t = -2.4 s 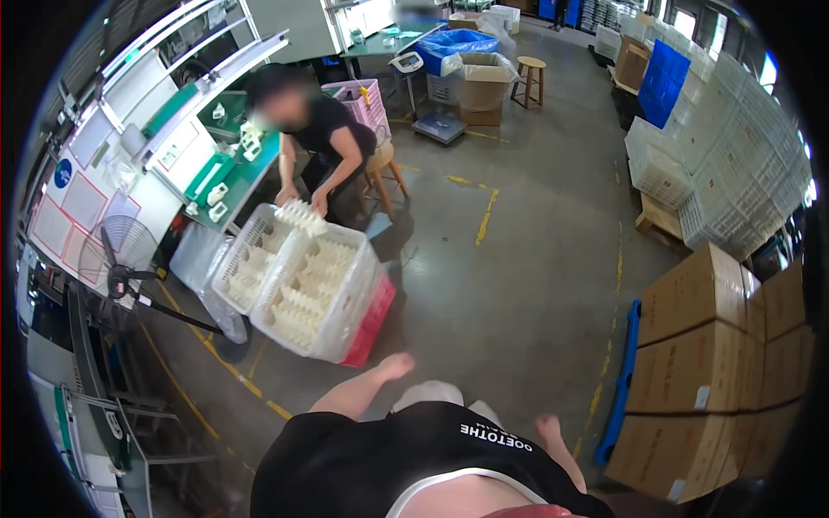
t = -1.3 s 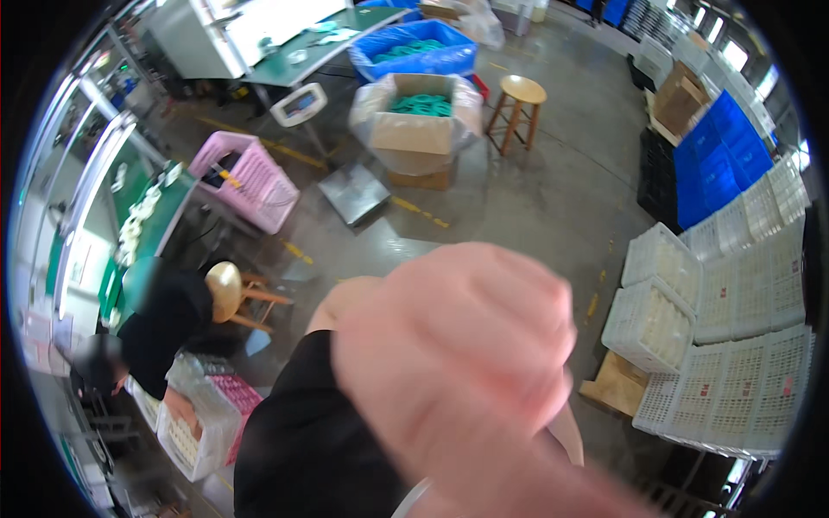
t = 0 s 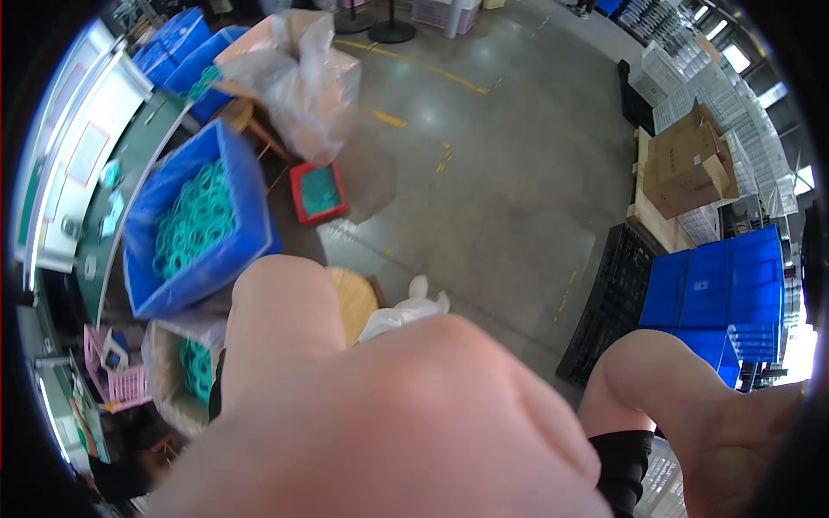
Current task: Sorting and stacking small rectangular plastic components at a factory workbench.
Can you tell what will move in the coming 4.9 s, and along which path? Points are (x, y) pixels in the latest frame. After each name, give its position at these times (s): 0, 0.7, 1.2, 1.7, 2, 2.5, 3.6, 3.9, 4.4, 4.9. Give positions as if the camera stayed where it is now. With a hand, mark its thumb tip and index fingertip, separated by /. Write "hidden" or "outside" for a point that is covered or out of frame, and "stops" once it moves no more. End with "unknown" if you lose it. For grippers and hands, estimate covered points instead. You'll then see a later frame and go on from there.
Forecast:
left hand: (241, 509)/outside outside outside outside outside outside outside outside outside outside

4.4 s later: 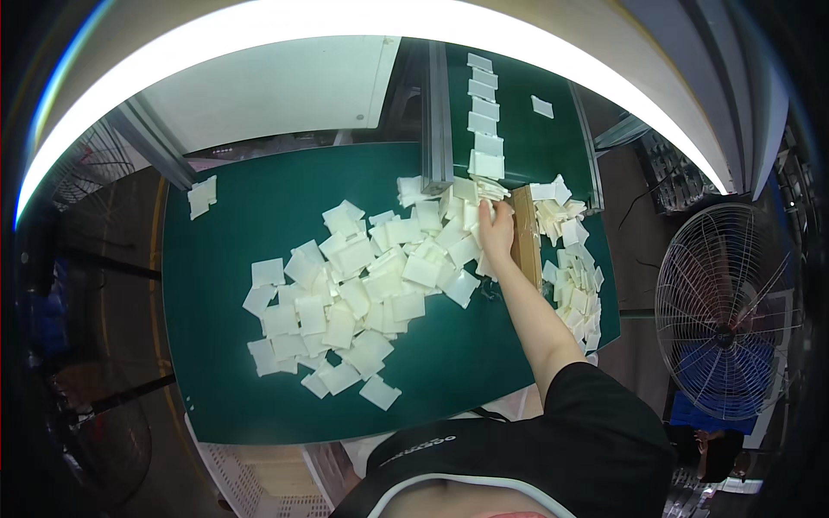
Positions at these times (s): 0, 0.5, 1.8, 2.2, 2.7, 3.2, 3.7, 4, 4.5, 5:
stack of white plastic plates: hidden hidden hidden hidden hidden hidden hidden hidden (434, 359) (411, 409)
loose pile of white plastic plates: (356, 291) (357, 288) (341, 292) stops
left hand: (339, 457)/(341, 459) (363, 416)/(362, 417) (313, 442)/(312, 440) (356, 420)/(359, 413) (382, 387)/(375, 374) (386, 397)/(387, 388) (395, 394)/(399, 387) (400, 398)/(406, 394) (400, 415)/(406, 412) (404, 414)/(409, 381)
right hand: (482, 205)/(492, 203) (422, 252)/(438, 235) (462, 187)/(487, 182) (445, 182)/(455, 177) (396, 261)/(406, 233) (473, 83)/(485, 69) (449, 160)/(458, 136) (444, 205)/(452, 186) (430, 367)/(441, 347) (423, 435)/(415, 427)

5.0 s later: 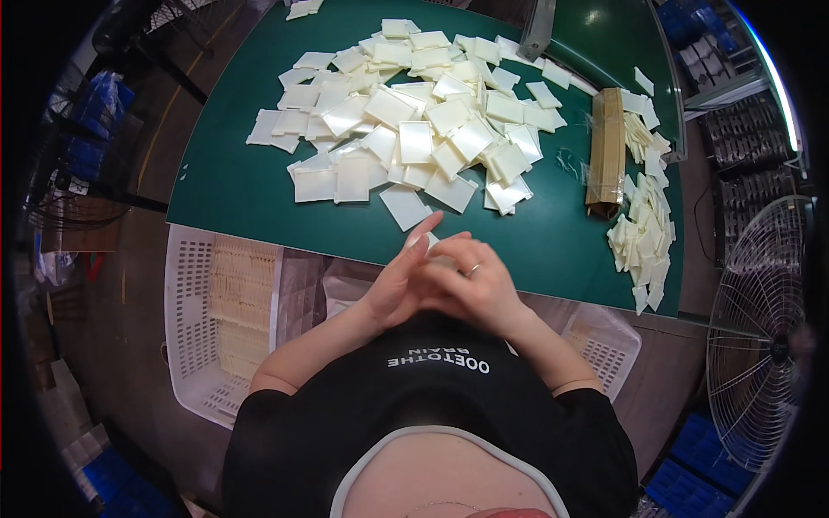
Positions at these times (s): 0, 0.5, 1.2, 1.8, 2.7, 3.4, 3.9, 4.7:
stack of white plastic plates: (431, 246) (435, 262) (447, 256) (445, 251) (461, 246) (456, 245) (450, 244) (457, 234)
left hand: (421, 240)/(443, 219) (429, 230)/(462, 228) (441, 241)/(458, 220) (437, 231)/(460, 219) (453, 231)/(470, 210) (457, 241)/(460, 205) (433, 227)/(448, 201) (435, 218)/(458, 198)
right hand: (431, 299)/(428, 267) (521, 161)/(515, 149) (524, 214)/(524, 198) (510, 225)/(517, 196) (494, 180)/(511, 161) (503, 183)/(520, 165) (487, 146)/(499, 122) (483, 201)/(474, 168)

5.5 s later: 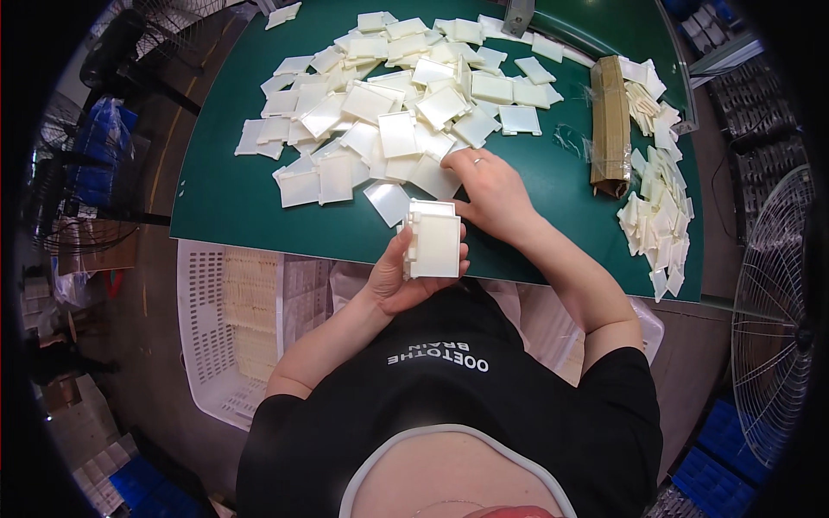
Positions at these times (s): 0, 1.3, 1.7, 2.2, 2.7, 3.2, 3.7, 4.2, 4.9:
stack of white plastic plates: (433, 241) (490, 208) (475, 195) (506, 185) (223, 325) (238, 340) (241, 330) (242, 313) hidden
left hand: (401, 225)/(447, 211) (451, 204)/(464, 164) (482, 209)/(463, 158) (496, 217)/(494, 181) (239, 333)/(219, 327) (251, 343)/(232, 345) (254, 336)/(234, 332) (251, 315)/(233, 327) (395, 256)/(410, 245)
right hand: (453, 194)/(452, 164) (485, 232)/(490, 171) (484, 221)/(480, 169) (500, 211)/(507, 133) (404, 254)/(377, 221) (411, 239)/(382, 218) (422, 240)/(389, 220) (411, 246)/(377, 225) (455, 132)/(462, 102)

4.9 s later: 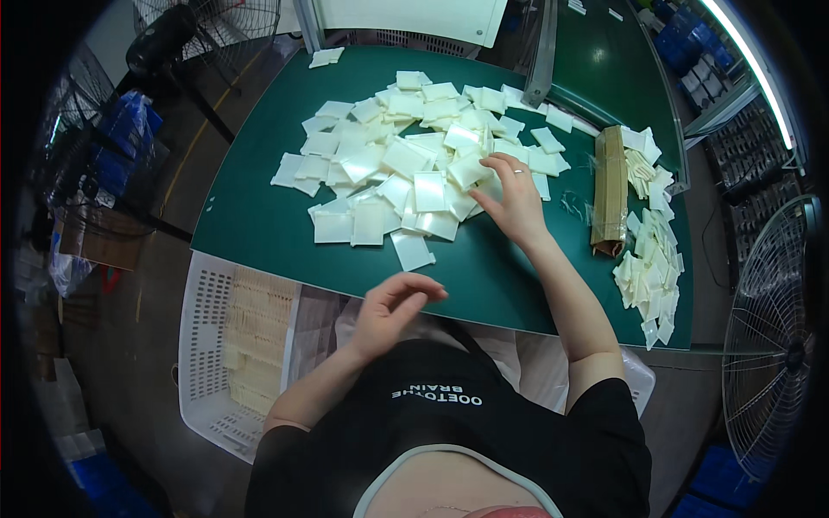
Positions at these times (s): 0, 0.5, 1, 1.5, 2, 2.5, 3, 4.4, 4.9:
stack of white plastic plates: hidden hidden (467, 278) (486, 258) (486, 248) (485, 252) (472, 231) (486, 238) (486, 241)
left hand: (418, 297)/(433, 288) (463, 277)/(481, 271) (460, 244)/(494, 248) (471, 217)/(499, 218) (473, 217)/(500, 216) (490, 237)/(502, 225) (462, 212)/(469, 195) (461, 213)/(487, 204) (480, 223)/(495, 213)
right hand: (476, 192)/(485, 165) (479, 190)/(468, 177) (538, 206)/(535, 186) (524, 208)/(511, 192) (529, 223)/(546, 203) (540, 146)/(556, 139) (496, 209)/(501, 181) (535, 205)/(512, 175) (543, 221)/(543, 203)

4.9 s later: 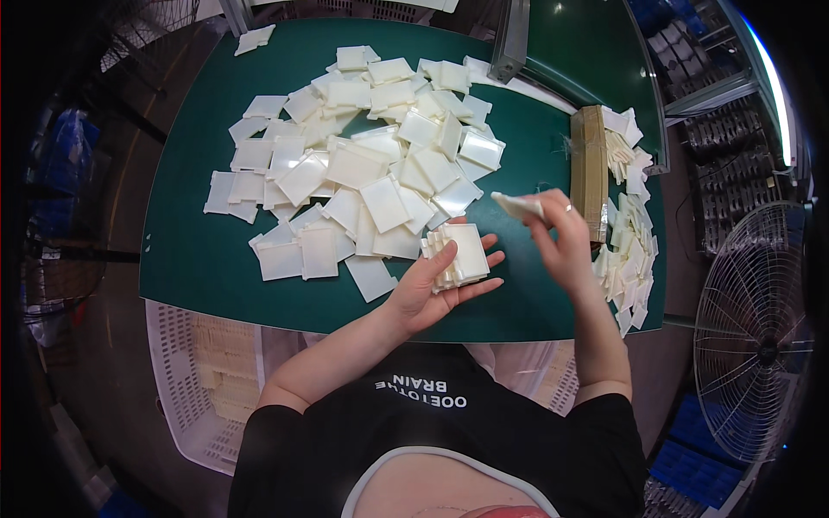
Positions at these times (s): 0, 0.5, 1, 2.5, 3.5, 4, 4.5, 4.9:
stack of white plastic plates: (456, 255) (458, 261) (450, 254) (460, 263) (486, 291) (470, 277) (494, 266) (185, 360)
left hand: (448, 240)/(464, 218) (463, 256)/(464, 222) (449, 248)/(446, 220) (459, 268)/(466, 215) (472, 283)/(459, 244) (463, 289)/(452, 226) (479, 283)/(482, 249) (205, 376)/(178, 361)
right hand: (519, 228)/(519, 207) (492, 168)/(502, 153) (470, 225)/(472, 198) (450, 185)/(461, 155) (486, 314)/(484, 270) (463, 292)/(473, 243) (476, 278)/(507, 224) (404, 320)/(394, 285)

